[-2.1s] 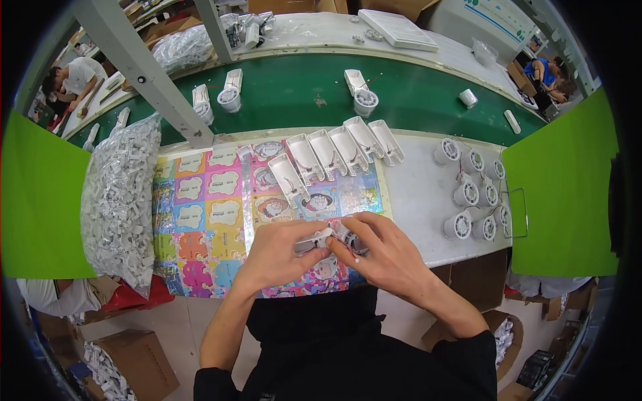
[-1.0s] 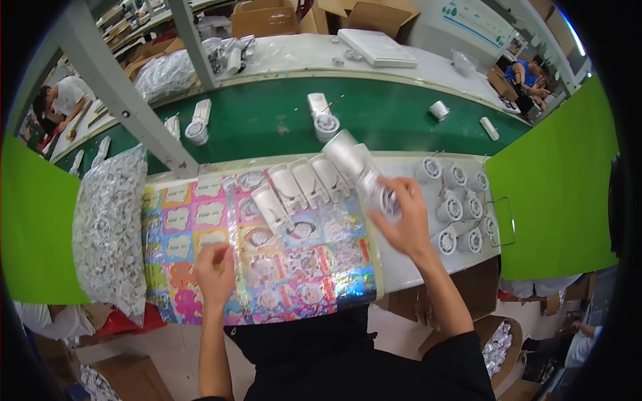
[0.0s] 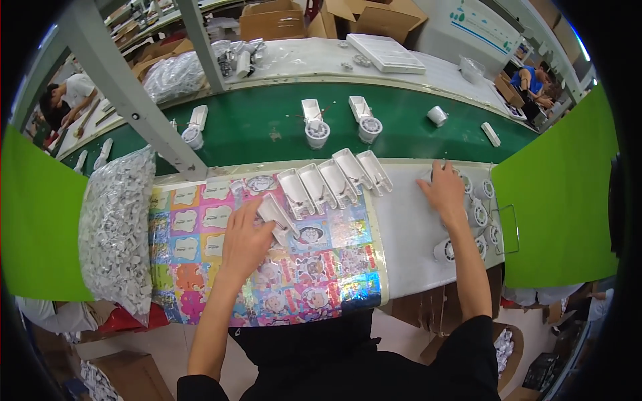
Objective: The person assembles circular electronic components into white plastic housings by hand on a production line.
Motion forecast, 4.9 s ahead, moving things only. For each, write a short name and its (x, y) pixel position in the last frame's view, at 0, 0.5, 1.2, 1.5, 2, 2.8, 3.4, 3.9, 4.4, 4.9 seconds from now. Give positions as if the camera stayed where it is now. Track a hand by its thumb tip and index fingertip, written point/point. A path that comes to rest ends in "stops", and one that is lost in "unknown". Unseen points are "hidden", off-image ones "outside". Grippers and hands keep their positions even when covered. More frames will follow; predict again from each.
white plastic housing: (277, 219) (275, 249) (291, 285) (294, 287) (293, 282) (374, 128) (349, 110) stops
round white wired component: (433, 180) (385, 243) (328, 278) (324, 282) (320, 276) (401, 161) (362, 130) stops
round white wired component: (436, 116) (436, 116) (436, 116) (436, 116) (436, 116) (436, 116) (389, 100) (398, 92) (196, 268) (195, 304)
left hand: (267, 236)/(269, 224) (277, 261)/(272, 237) (294, 296)/(299, 258) (297, 301)/(302, 262) (306, 292)/(305, 262) (245, 260)/(242, 248) (239, 264)/(238, 260) (244, 263)/(242, 261) (224, 268)/(209, 253) (252, 295)/(228, 271)
right hand: (421, 184)/(435, 171) (389, 254)/(388, 237) (341, 287)/(318, 281) (335, 290)/(314, 282) (331, 291)/(317, 281) (386, 169)/(396, 154) (386, 102)/(396, 105) (393, 107)/(413, 96) (242, 267)/(218, 238) (245, 205)/(243, 191)

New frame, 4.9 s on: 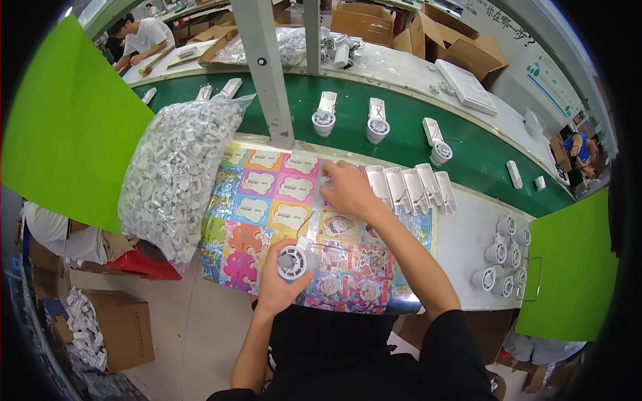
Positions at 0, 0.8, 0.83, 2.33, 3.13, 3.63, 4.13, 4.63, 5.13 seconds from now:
round white wired component: (293, 263) (342, 280) (344, 281) (431, 260) (422, 251) (416, 248) (416, 253) (418, 251) (468, 223)
white plastic housing: (378, 186) (378, 186) (378, 186) (378, 186) (369, 236) (369, 249) (380, 253) (383, 245) (437, 206)
small white plastic clip: (327, 170) (347, 259) (349, 260) hidden hidden hidden hidden hidden hidden
left hand: (311, 273)/(294, 243) (338, 295)/(334, 265) (339, 293)/(335, 265) (373, 260)/(385, 238) (346, 241)/(363, 218) (345, 264)/(367, 233) (363, 266)/(373, 239) (368, 260)/(372, 240) (355, 226)/(354, 205)
right hand: (325, 186)/(326, 173) (355, 276)/(352, 263) (355, 273)/(355, 259) (378, 273)/(408, 253) (388, 267)/(394, 242) (389, 267)/(382, 250) (394, 272)/(384, 256) (390, 269)/(387, 253) (417, 233)/(416, 215)

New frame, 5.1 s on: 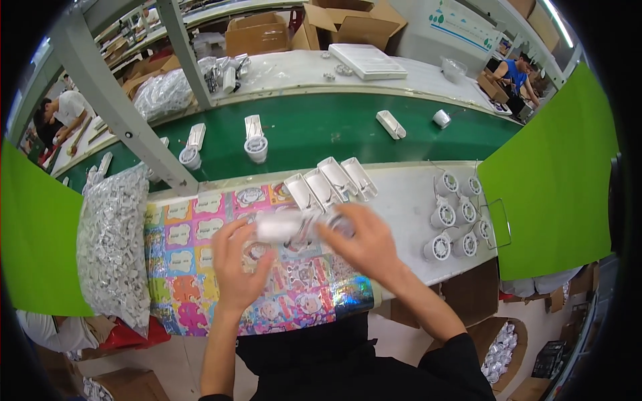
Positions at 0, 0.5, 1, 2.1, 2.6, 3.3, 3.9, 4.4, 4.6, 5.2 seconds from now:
round white wired component: (339, 227) (362, 137) (282, 138) stops
white plastic housing: (282, 227) (343, 104) (306, 121) stops
white plastic housing: (391, 124) (391, 124) (382, 124) (340, 277) (316, 295) (311, 293) (311, 265) (366, 122) (358, 113) (340, 112)
round white wired component: (437, 248) hidden hidden (433, 264) (349, 286) (340, 287) (356, 265) (379, 143) (367, 131) (351, 133)
round white wired component: (441, 118) (441, 118) (441, 118) (441, 118) (441, 118) (441, 118) (441, 118) (441, 118) (441, 118) (390, 105)
left hand: (265, 251)/(254, 232) (242, 259)/(239, 258) (238, 258)/(236, 256) (320, 287)/(331, 259) (310, 305)/(317, 276) (313, 300)/(318, 275) (302, 285)/(302, 258) (256, 267)/(255, 263) stops
right hand: (334, 233)/(322, 219) (348, 135)/(361, 126) (385, 144)/(397, 135) (419, 270)/(441, 253) (361, 296)/(336, 286) (341, 297)/(325, 288) (358, 277)/(343, 264) (375, 156)/(377, 134) (365, 130)/(376, 117) (392, 123)/(410, 106)

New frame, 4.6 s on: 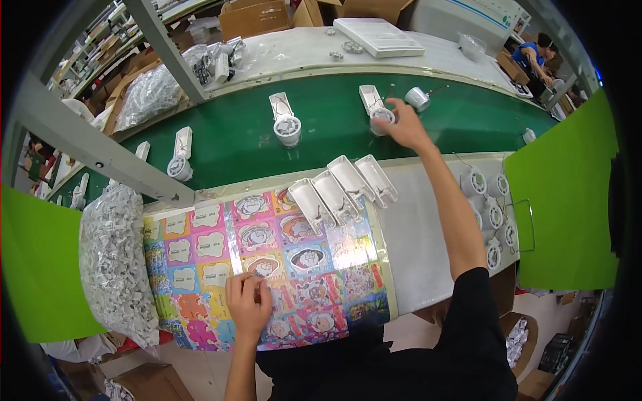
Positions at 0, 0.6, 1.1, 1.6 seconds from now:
white plastic housing: (371, 99) (350, 99) stops
round white wired component: (382, 120) (364, 123) stops
round white wired component: (417, 98) (423, 99) (383, 245) (404, 229)
left hand: (263, 285)/(260, 281) (265, 283)/(260, 283) (143, 257)/(103, 244) (139, 283)/(108, 267)
right hand: (379, 117)/(392, 101) (411, 110)/(431, 90) (366, 257)/(392, 233) (382, 242)/(414, 222)

